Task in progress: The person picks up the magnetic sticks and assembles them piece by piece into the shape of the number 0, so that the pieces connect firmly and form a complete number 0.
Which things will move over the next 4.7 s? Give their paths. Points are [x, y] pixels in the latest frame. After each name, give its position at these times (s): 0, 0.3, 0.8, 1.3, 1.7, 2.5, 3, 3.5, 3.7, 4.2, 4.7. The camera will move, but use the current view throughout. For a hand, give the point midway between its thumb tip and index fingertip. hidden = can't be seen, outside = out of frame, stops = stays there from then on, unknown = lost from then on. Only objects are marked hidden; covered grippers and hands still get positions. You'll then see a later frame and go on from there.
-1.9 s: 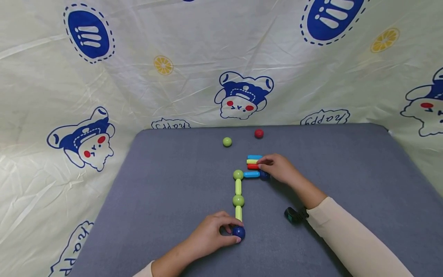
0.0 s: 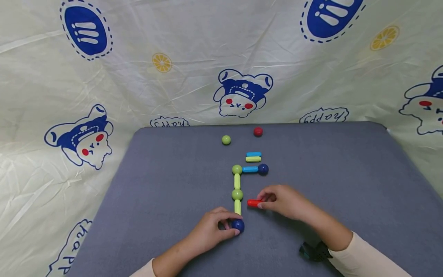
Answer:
red magnetic stick: [255, 203] [253, 219] [253, 225] stops
red magnetic ball: [258, 132] [258, 132] [258, 132] [258, 132] [258, 132] [258, 132] [258, 132] [258, 132] [258, 132] [264, 136] [274, 152]
right hand: [265, 202] [261, 216] [261, 223] [261, 223] [261, 214] [261, 166] [268, 141] [266, 133] [264, 132] [268, 137] [278, 151]

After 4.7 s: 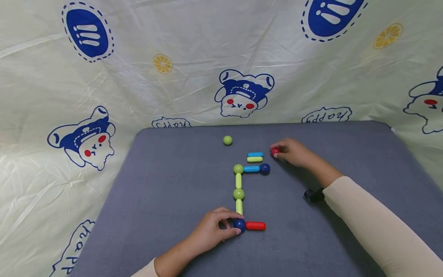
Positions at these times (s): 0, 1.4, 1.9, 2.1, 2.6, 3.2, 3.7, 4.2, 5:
red magnetic ball: [276, 152] [274, 225] stops
right hand: [280, 151] [279, 223] [277, 224] [277, 224] [278, 205] [279, 167] [272, 154] [264, 154] [263, 154]

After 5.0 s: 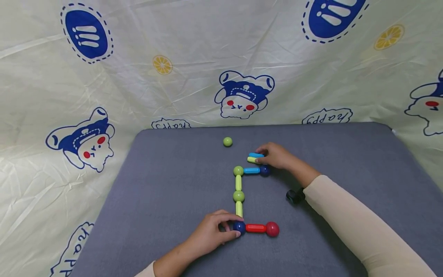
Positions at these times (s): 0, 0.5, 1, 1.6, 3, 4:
light blue magnetic stick: [257, 155] [258, 152] [262, 152] [268, 183] [271, 212] [271, 212]
left hand: [250, 226] [250, 226] [250, 226] [250, 226] [250, 226] [245, 212]
right hand: [263, 156] [263, 153] [269, 153] [274, 180] [277, 211] [276, 209]

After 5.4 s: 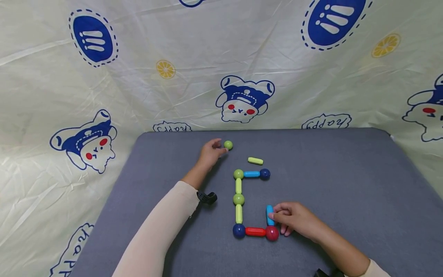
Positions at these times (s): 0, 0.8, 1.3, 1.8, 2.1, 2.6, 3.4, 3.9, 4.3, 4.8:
green magnetic ball: [228, 145] [230, 148] [244, 159] [262, 185] [268, 195] [269, 201] stops
left hand: [232, 144] [239, 147] [251, 157] [269, 183] [276, 193] [278, 198] [268, 189] [249, 191] [247, 211] [249, 227]

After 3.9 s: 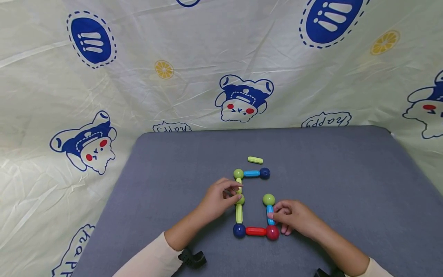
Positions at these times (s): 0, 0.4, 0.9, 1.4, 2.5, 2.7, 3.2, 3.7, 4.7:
yellow-green magnetic stick: [255, 160] [255, 160] [255, 160] [255, 160] [255, 160] [255, 160] [255, 160] [264, 158] [267, 186]
left hand: [249, 190] [247, 210] [249, 227] stops
right hand: [275, 212] [275, 212] [276, 212] [282, 202] [265, 158] [262, 158] [261, 160] [270, 156] [272, 184]

